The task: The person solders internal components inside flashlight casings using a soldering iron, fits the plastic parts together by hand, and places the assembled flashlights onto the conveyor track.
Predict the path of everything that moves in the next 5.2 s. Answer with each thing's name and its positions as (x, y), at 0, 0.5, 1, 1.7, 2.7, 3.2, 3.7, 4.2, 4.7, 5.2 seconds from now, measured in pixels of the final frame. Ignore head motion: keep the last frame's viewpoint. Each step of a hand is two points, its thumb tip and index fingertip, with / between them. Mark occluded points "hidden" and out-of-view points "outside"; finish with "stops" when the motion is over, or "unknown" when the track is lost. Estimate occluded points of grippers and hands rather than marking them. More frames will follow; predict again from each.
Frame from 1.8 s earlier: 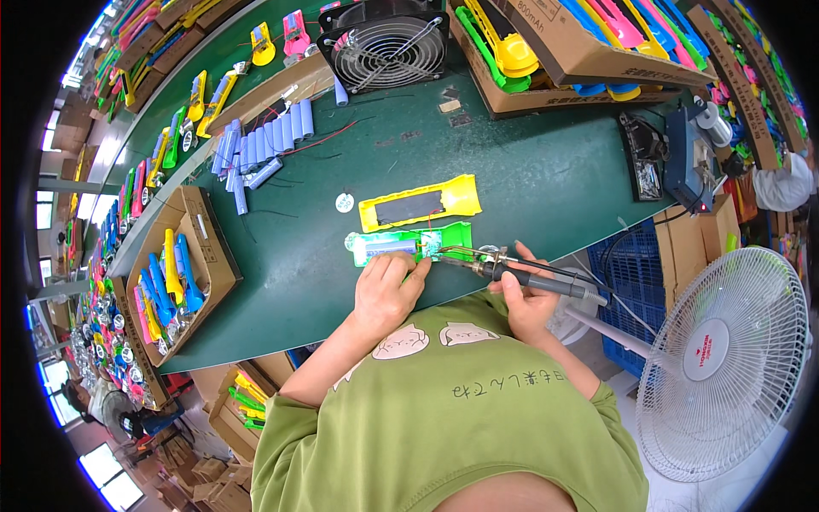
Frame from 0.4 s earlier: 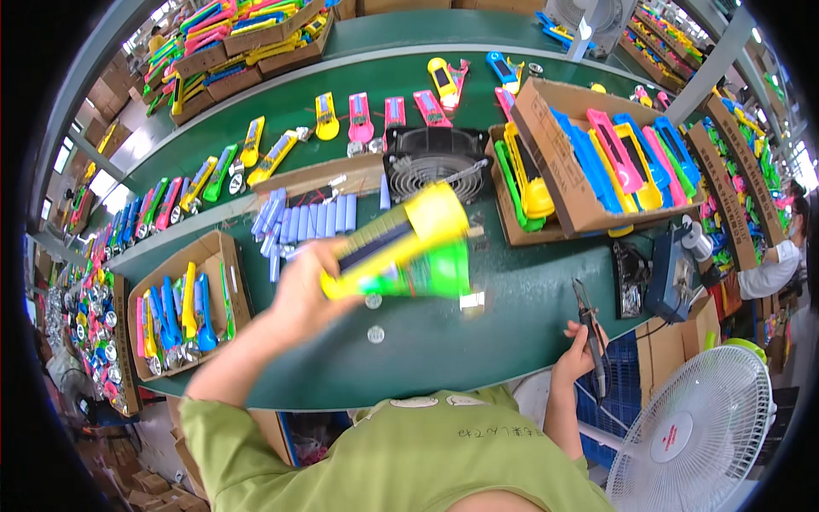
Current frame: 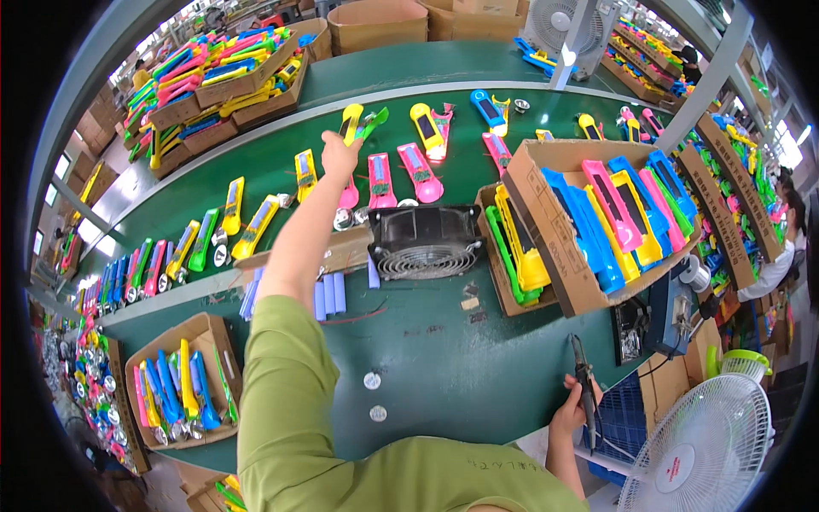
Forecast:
soldering iron: (586, 390) (586, 395) (701, 282) (693, 220) (558, 394) (536, 421) (516, 393) (515, 389) (539, 415) (528, 411)
yellow flashlight cover: (349, 124) (377, 142) (377, 142) (377, 142) (377, 142) hidden hidden hidden hidden hidden
green flashlight body: (370, 124) (394, 136) (394, 136) (394, 136) (394, 136) hidden hidden hidden hidden hidden
pink flashlight body: (380, 179) (387, 188) (427, 209) (430, 430) (421, 425) stops
yellow flashlight cover: (636, 218) (636, 218) (636, 218) (636, 218) (494, 380) (459, 394) (457, 395) (451, 390) (458, 397) (459, 396)
left hand: (362, 140)/(336, 139) (384, 181)/(393, 175) (349, 213)/(391, 168) (437, 432)/(445, 415) (406, 417)/(409, 412) (408, 395)/(410, 393) (419, 390)/(419, 389) (417, 388)/(419, 387) (413, 386)/(416, 386) (423, 398)/(427, 394)
right hand: (579, 385)/(589, 376) (579, 385)/(590, 377) (683, 261)/(698, 240) (662, 201)/(670, 173) (551, 384)/(551, 381) (502, 418)/(513, 405) (501, 392)/(502, 386) (487, 388)/(488, 384) (513, 408)/(520, 395) (501, 414)/(518, 391)

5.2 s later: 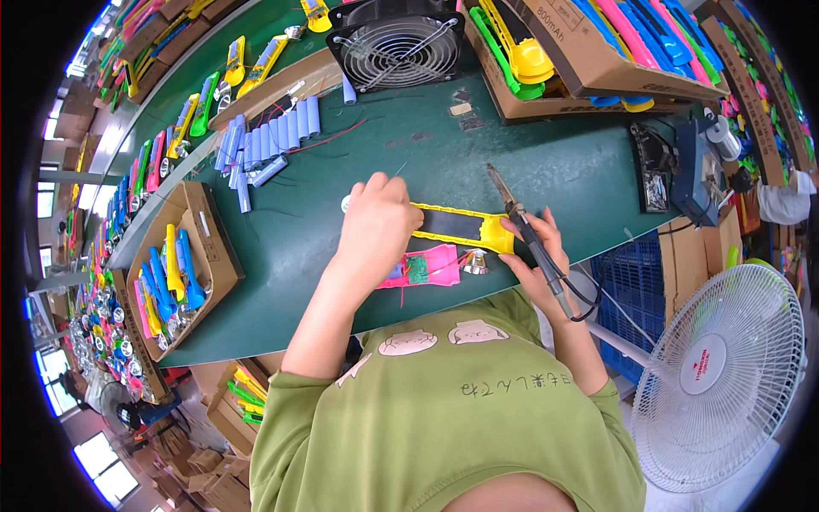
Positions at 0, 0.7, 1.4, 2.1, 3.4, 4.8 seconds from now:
soldering iron: (537, 250) (503, 234) (539, 224) (546, 243) (514, 266) (538, 275)
pink flashlight body: (409, 269) (409, 269) (409, 269) (409, 269) (420, 246) (419, 247)
yellow flashlight cover: (452, 225) (417, 229) (416, 228) (417, 228) (419, 206) (419, 206)
left hand: (408, 228)/(413, 223) (425, 238)/(430, 232) (425, 230)/(425, 230) (423, 230)/(423, 230) (437, 256)/(438, 250) (422, 258)/(418, 253)
right hand: (505, 253)/(524, 220) (477, 246)/(484, 203) (512, 230)/(515, 217) (516, 242)/(519, 228) (479, 273)/(494, 240) (509, 274)/(514, 259)

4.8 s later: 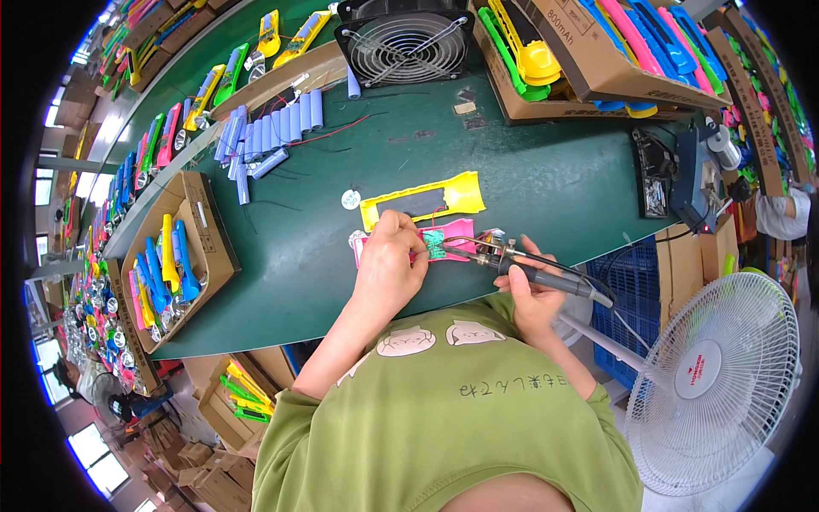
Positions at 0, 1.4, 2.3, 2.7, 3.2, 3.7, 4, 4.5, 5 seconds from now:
soldering iron: (537, 275) (542, 271) (539, 280) (538, 282) (550, 274) (596, 263) (615, 242) (628, 241) (755, 220)
pink flashlight body: (420, 243) (418, 241) (415, 242) (414, 242) (414, 242) (418, 243) (433, 243) outside outside
yellow flashlight cover: (421, 202) (421, 202) (421, 202) (421, 202) (421, 202) (416, 204) (416, 223) outside outside
left hand: (422, 255)/(419, 250) (422, 261)/(418, 255) (419, 271)/(428, 257) (416, 273)/(429, 258) (416, 273)/(431, 258) (361, 208)/(367, 189) (393, 265)/(373, 250) outside outside
right hand: (508, 273)/(514, 258) (519, 270)/(524, 254) (509, 277)/(517, 262) (505, 277)/(513, 264) (522, 269)/(526, 254) (578, 245)/(588, 229) (606, 227)/(612, 219) (622, 227)/(630, 222) (744, 207)/(754, 202)

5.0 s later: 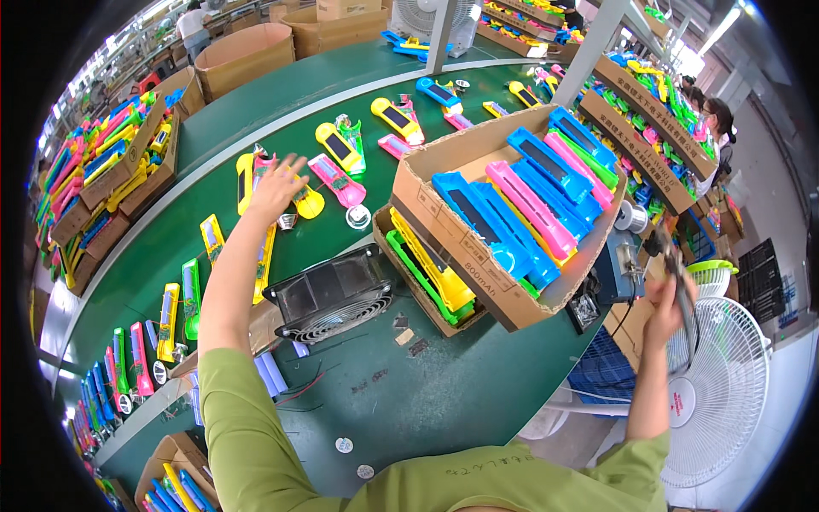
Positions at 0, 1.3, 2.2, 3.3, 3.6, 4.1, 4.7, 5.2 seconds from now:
soldering iron: (678, 282) (587, 360) (477, 402) (474, 420) (473, 419) (494, 430) (486, 430) (473, 442)
yellow flashlight body: (301, 195) (405, 462) (408, 482) (415, 491) stops
blue flashlight cover: hidden (447, 396) (409, 400) (411, 451) (412, 451) (415, 450) (430, 451) (409, 458)
pink flashlight cover: hidden (520, 343) (444, 380) (426, 379) stops
green flashlight cover: hidden (406, 283) (425, 344) stops
left hand: (287, 192)/(294, 169) (398, 478)/(388, 464) (430, 476)/(435, 467) (386, 458)/(386, 456) (384, 456)/(384, 455) (383, 457)/(384, 455) (396, 470)/(398, 460) (417, 458)/(421, 456)
right hand: (666, 279)/(673, 268) (538, 369)/(565, 337) (461, 401)/(464, 388) (456, 430)/(451, 422) (449, 432)/(444, 425) (472, 439)/(469, 425) (469, 438)/(474, 421) (453, 449)/(458, 430)

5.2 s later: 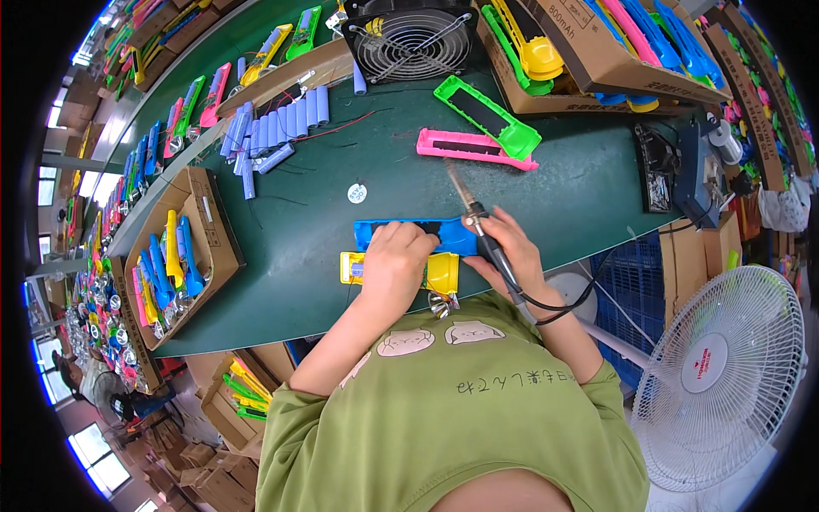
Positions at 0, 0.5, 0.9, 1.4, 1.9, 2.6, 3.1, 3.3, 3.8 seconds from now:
soldering iron: (494, 251) (535, 224) (526, 225) (528, 270) (467, 257) (492, 252) (530, 290) (530, 286) (523, 282)
blue flashlight cover: (417, 236) (413, 233) (412, 235) (412, 234) (407, 234) (410, 216) stops
left hand: (426, 247)/(432, 244) (421, 238)/(422, 236) (419, 238)/(420, 236) (421, 237)/(420, 236) (412, 244)/(418, 236) (406, 285)/(417, 266) (421, 262)/(422, 256) (422, 266)/(422, 261) (414, 267)/(411, 264)
right hand: (469, 256)/(485, 220) (510, 229)/(510, 218) (498, 230)/(498, 219) (494, 265)/(504, 240) (449, 257)/(448, 226) (465, 244)/(470, 216) (488, 289)/(498, 269) (495, 283)/(501, 265) (493, 280)/(499, 265)

